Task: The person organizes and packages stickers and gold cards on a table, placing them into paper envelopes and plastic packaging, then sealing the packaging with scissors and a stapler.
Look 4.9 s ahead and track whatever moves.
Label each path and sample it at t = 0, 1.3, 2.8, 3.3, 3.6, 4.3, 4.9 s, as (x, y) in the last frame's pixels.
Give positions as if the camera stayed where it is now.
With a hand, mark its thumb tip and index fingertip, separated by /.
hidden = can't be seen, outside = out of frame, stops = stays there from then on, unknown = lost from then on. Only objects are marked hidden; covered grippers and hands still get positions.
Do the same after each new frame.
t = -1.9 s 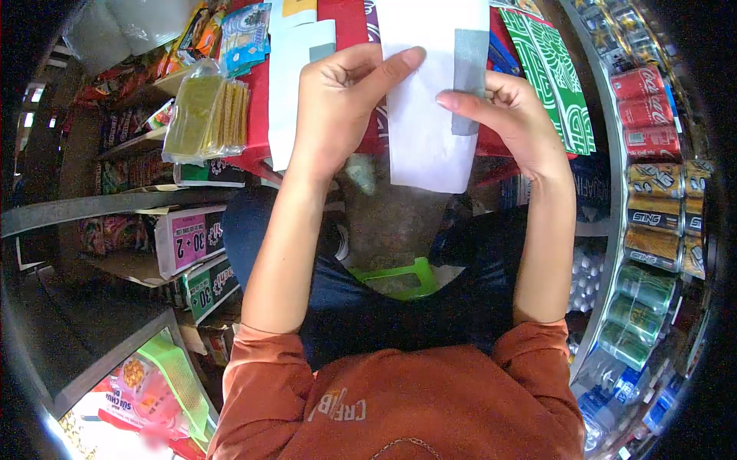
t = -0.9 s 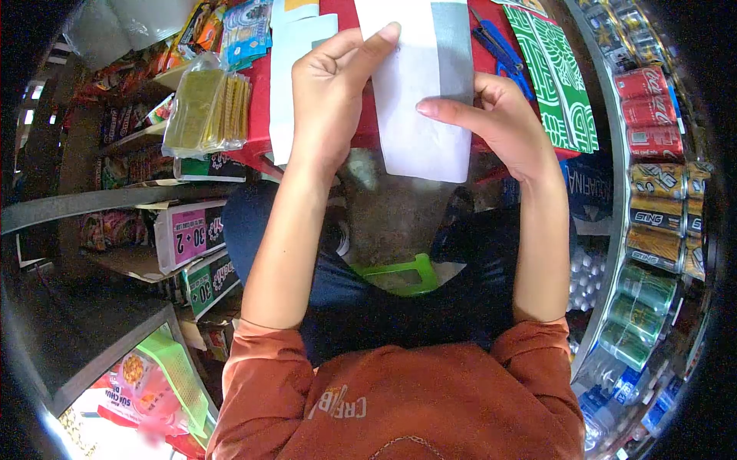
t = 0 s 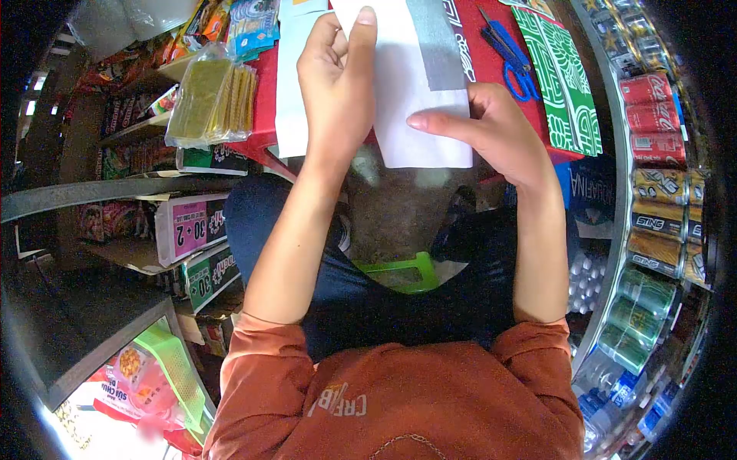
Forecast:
white folded paper with silver patch: (411, 55) (424, 60) (463, 72) (468, 81) (458, 74) (443, 83) (448, 92)
left hand: (370, 19)/(380, 23) (394, 26)/(376, 3) (431, 43)/(430, 47) (440, 47)/(435, 46) (428, 39)/(427, 46) (403, 37)/(406, 33) (411, 39)/(411, 36)
right hand: (419, 125)/(419, 120) (468, 59)/(448, 52) (519, 42)/(503, 33) (497, 55)/(482, 35) (482, 57)/(467, 41) (470, 57)/(450, 52) (531, 48)/(507, 33)

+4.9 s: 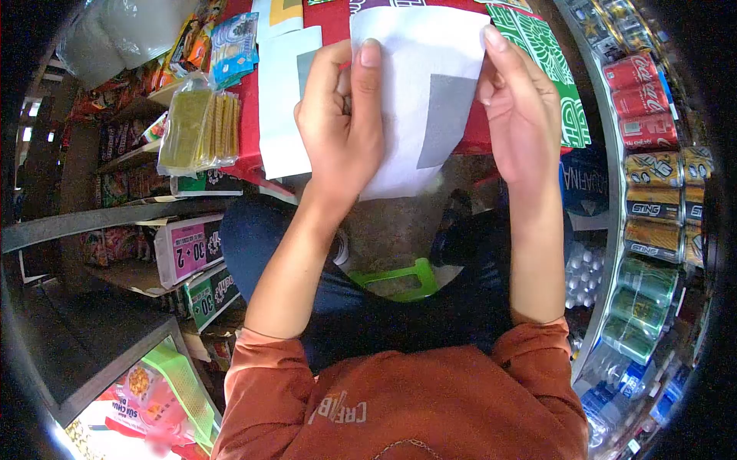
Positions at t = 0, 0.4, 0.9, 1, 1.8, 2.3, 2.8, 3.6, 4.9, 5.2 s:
white folded paper with silver patch: (415, 103) (426, 111) (384, 89) (372, 84) (380, 83) (371, 75) (377, 77) (344, 76) (405, 74) (412, 73)
left hand: (371, 56)/(373, 52) (385, 62)/(386, 63) (327, 39)/(339, 41) (316, 33)/(327, 39) (380, 52)/(381, 64) unknown
right hand: (496, 46)/(471, 34) (499, 42)/(477, 31) (432, 95)/(420, 91) (426, 94)/(415, 92) (426, 98)/(418, 100) (408, 127)/(407, 127) (411, 114)/(403, 113) (413, 133)/(404, 134) (441, 58)/(444, 71) (444, 55)/(448, 68)

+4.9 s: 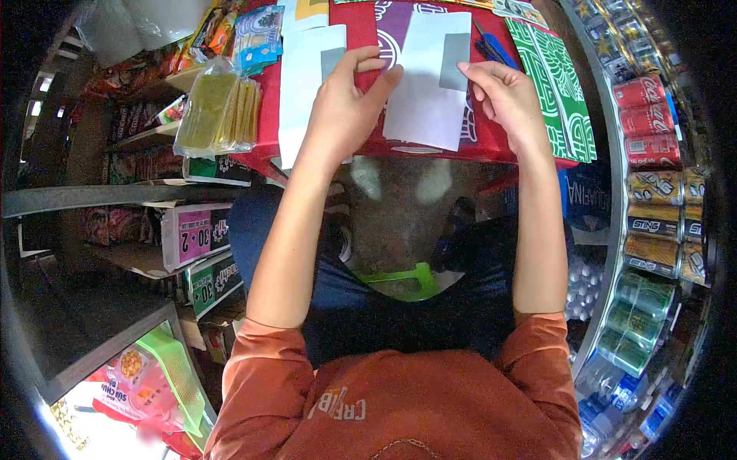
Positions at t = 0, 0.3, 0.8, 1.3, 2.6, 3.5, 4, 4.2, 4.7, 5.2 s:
white folded paper with orange and gold patch: (306, 10) (306, 10) (306, 10) (306, 10) outside outside outside outside outside (483, 110)
left hand: (394, 74)/(377, 55) (406, 82)/(386, 62) (340, 26)/(347, 20) (260, 35)/(284, 19) (295, 29)/(321, 20) (299, 27)/(327, 19) (298, 28)/(327, 19) (298, 28)/(328, 20) (326, 27)/(362, 31) (413, 48)/(440, 64)
right hand: (462, 67)/(464, 79) (464, 64)/(466, 76) (375, 20)/(392, 6) (287, 21)/outside outside outside outside outside (552, 15)/(534, 12) (525, 91)/(523, 101)

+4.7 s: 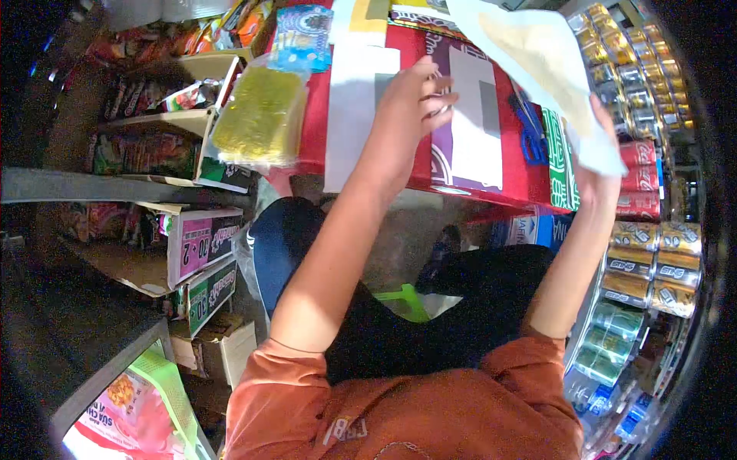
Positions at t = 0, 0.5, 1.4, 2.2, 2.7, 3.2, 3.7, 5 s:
white folded paper with orange and gold patch: (539, 69) (522, 172) (507, 167) (535, 178) (524, 189) (524, 185) (527, 184) (533, 178)
left hand: (421, 62)/(437, 70) (483, 105)/(489, 117) (486, 129)/(500, 139) (532, 160)/(531, 167) (519, 138)/(515, 132) (523, 137)/(515, 131) (519, 139)/(514, 134) (531, 168)/(524, 170)
right hand: (594, 101)/(576, 90) (558, 160)/(554, 167) (517, 179)/(523, 168) (565, 152)/(550, 138) (539, 169)/(529, 154) (537, 169)/(527, 153) (541, 170)/(530, 152) (573, 155)/(557, 142)

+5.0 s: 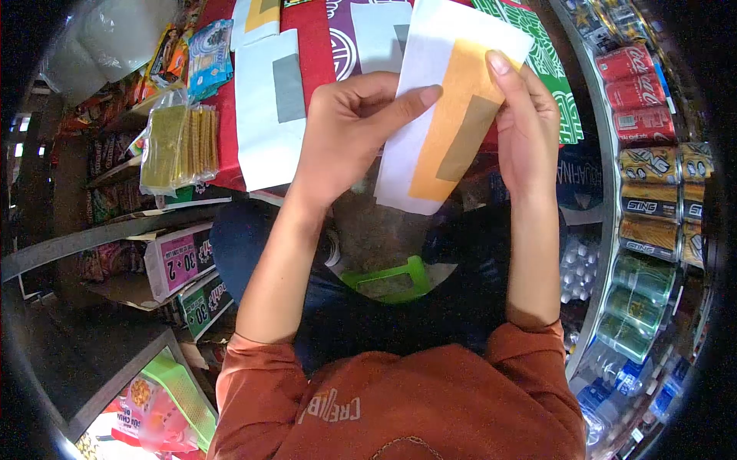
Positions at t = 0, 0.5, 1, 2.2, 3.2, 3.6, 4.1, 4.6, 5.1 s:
white folded paper with orange and gold patch: (447, 109) (442, 103) (441, 95) (452, 111) (429, 81) (406, 71) (395, 76) (384, 75) (381, 77)
left hand: (433, 98)/(432, 103) (419, 92)/(424, 90) (415, 87)/(419, 88) (428, 105)/(432, 102) (400, 75)/(405, 78) (371, 57)/(382, 58) (351, 51)/(365, 52) (335, 44)/(349, 47) (329, 38)/(343, 37)
right hand: (499, 60)/(479, 54) (465, 77)/(453, 64) (484, 72)/(476, 68) (510, 60)/(495, 55) (443, 109)/(426, 98) (410, 127)/(406, 117) (397, 146)/(398, 135) (390, 159)/(393, 139) (386, 159)/(386, 140)

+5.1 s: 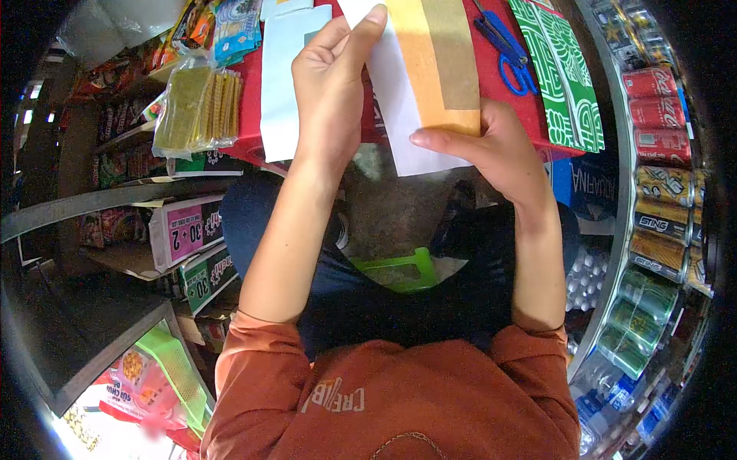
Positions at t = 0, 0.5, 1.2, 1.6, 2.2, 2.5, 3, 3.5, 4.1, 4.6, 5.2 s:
white folded paper with orange and gold patch: (424, 58) (415, 60) (397, 66) (435, 82) (450, 90) (462, 96) (476, 105) (481, 113) (467, 96) (495, 96) (526, 266)
left hand: (377, 11)/(388, 14) (370, 11)/(385, 12) (338, 4)/(350, 1) (415, 34)/(412, 31) (437, 42)/(432, 45) (452, 55)/(441, 56) (454, 56)/(454, 56) (467, 69)/(463, 66) (439, 47)/(442, 47) (425, 2)/outside (572, 242)/(562, 191)
right hand: (422, 140)/(420, 122) (412, 144)/(414, 127) (420, 113)/(421, 111) (460, 88)/(454, 86) (496, 71)/(480, 65) (517, 66)/(503, 59) (530, 66)/(515, 58) (561, 66)/(547, 56) (522, 68)/(503, 62) (538, 98)/(531, 91) (605, 264)/(600, 213)

